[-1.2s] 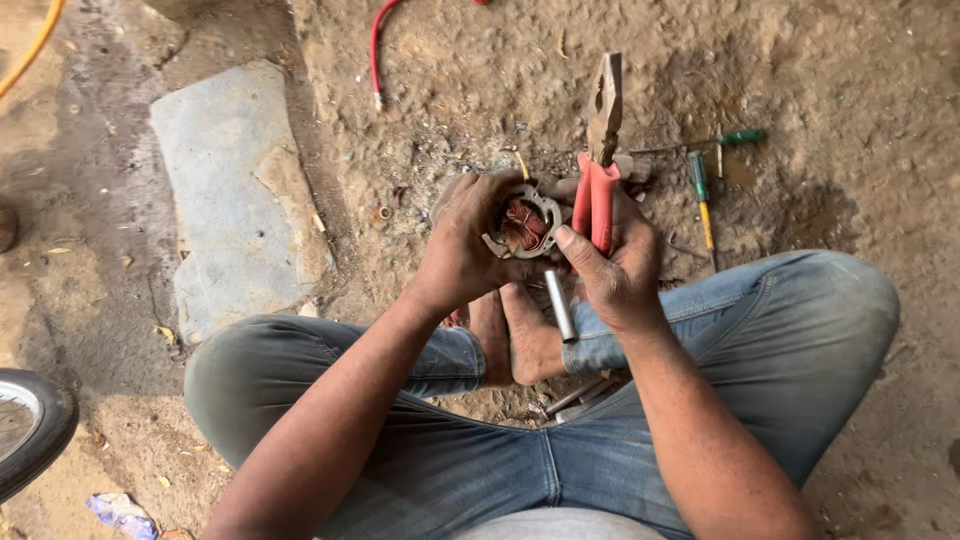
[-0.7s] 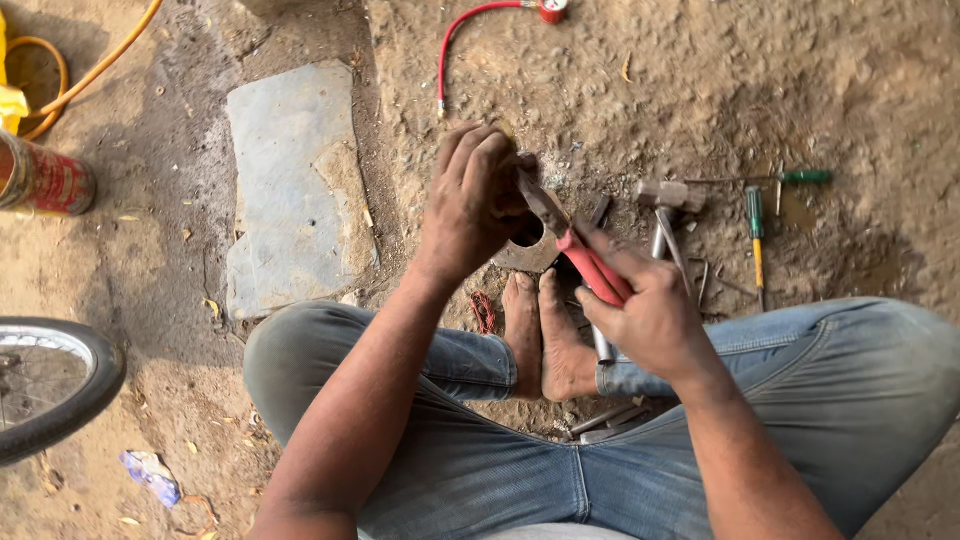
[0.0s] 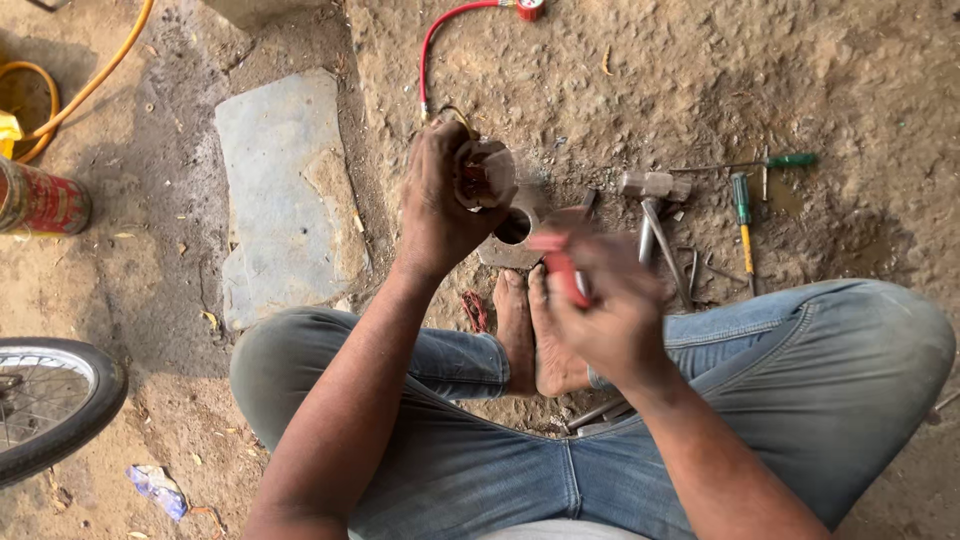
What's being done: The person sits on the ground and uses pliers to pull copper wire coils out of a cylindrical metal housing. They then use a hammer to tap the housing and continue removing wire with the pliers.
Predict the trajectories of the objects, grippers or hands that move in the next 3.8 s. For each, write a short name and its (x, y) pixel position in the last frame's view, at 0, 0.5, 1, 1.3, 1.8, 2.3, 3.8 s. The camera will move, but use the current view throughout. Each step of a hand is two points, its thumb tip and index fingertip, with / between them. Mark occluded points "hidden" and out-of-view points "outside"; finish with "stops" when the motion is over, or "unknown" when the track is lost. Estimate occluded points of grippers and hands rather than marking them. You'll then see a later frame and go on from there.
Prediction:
red-handled pliers: (549, 245) (550, 225) (592, 206) (534, 241) (521, 252) (486, 260) (500, 287)
cylindrical metal housing with copper coils: (483, 174) (479, 177) (456, 164) (445, 167) (455, 175) (438, 185) (435, 196)
left hand: (507, 194)/(469, 135) (512, 199)/(476, 137) (456, 142)/(438, 130) (423, 124)/(439, 148) (452, 131)/(437, 147) (430, 136)/(429, 159) (389, 154)/(488, 149)
right hand: (547, 271)/(555, 214) (569, 254)/(572, 210) (571, 265)/(579, 252) (536, 289)/(540, 269) (527, 302)/(529, 272) (495, 321)/(503, 312) (530, 350)/(499, 288)

